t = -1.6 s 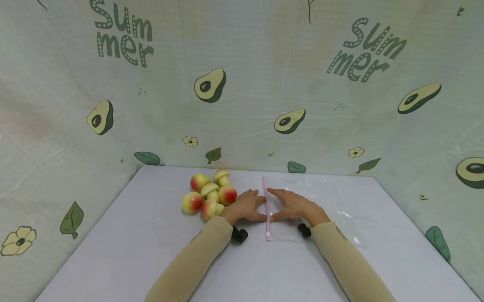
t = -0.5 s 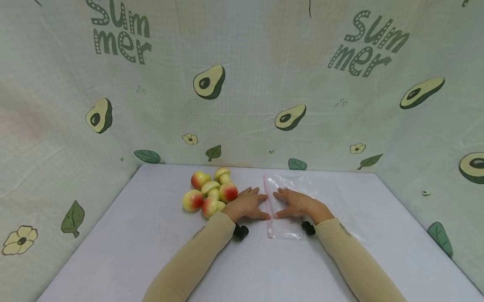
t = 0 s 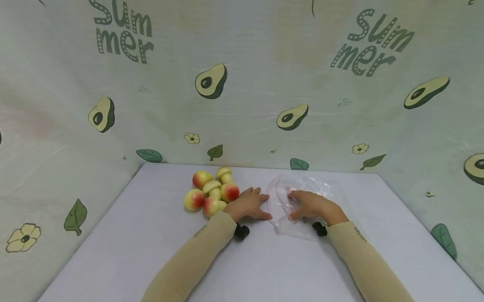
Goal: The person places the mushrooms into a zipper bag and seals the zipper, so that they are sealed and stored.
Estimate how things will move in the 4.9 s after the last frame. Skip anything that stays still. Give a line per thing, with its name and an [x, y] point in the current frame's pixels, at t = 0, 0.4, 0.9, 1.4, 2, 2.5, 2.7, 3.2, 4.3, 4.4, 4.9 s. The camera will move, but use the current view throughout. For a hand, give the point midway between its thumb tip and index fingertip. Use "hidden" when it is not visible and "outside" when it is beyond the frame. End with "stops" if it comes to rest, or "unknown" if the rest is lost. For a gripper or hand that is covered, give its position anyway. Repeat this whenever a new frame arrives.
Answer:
right hand: [291, 208] [287, 205] [287, 205] [286, 204] [290, 210] [284, 208] [283, 210] [281, 203] [279, 200] [279, 200] [276, 197]

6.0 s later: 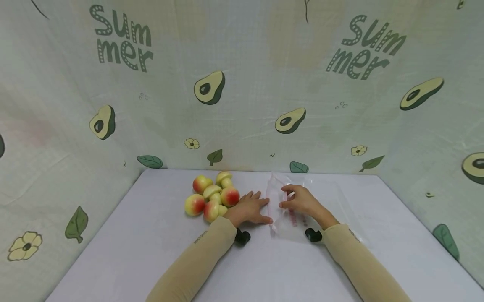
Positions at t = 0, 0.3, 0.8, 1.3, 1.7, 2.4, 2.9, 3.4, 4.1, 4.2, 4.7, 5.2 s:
yellow toy mushroom with red-tinted cap: [214, 211] [214, 211] [214, 211] [214, 211] [214, 211] [214, 211] [214, 211] [214, 211] [215, 214] [216, 215] [223, 218] [228, 219]

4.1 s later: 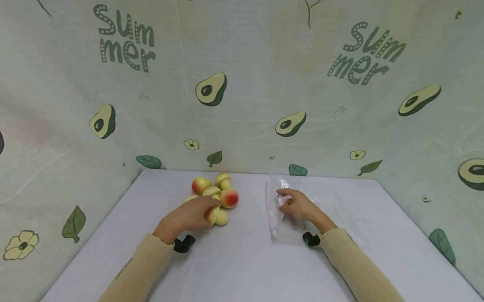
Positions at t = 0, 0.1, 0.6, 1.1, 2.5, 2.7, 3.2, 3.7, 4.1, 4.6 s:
yellow toy mushroom with red-tinted cap: [216, 216] [217, 217] [224, 220] [229, 221] [236, 216] [238, 214] [244, 212] [255, 205] [259, 200] [264, 197]
left hand: [214, 219] [215, 219] [226, 221] [231, 221] [236, 216] [238, 216] [243, 213] [257, 206] [263, 202] [267, 199]

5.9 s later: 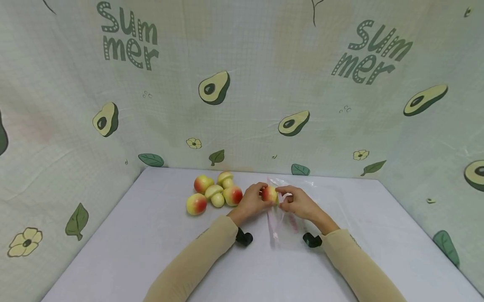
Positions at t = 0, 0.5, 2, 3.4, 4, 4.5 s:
left hand: [272, 196] [273, 197] [275, 197] [239, 206] [203, 203] [199, 206]

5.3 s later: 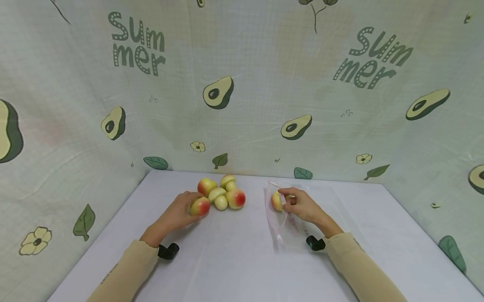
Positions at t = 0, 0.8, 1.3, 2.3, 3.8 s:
yellow toy mushroom with red-tinted cap: [200, 207] [199, 208] [200, 208] [216, 210] [261, 201]
left hand: [201, 210] [201, 210] [201, 211] [217, 213] [265, 203]

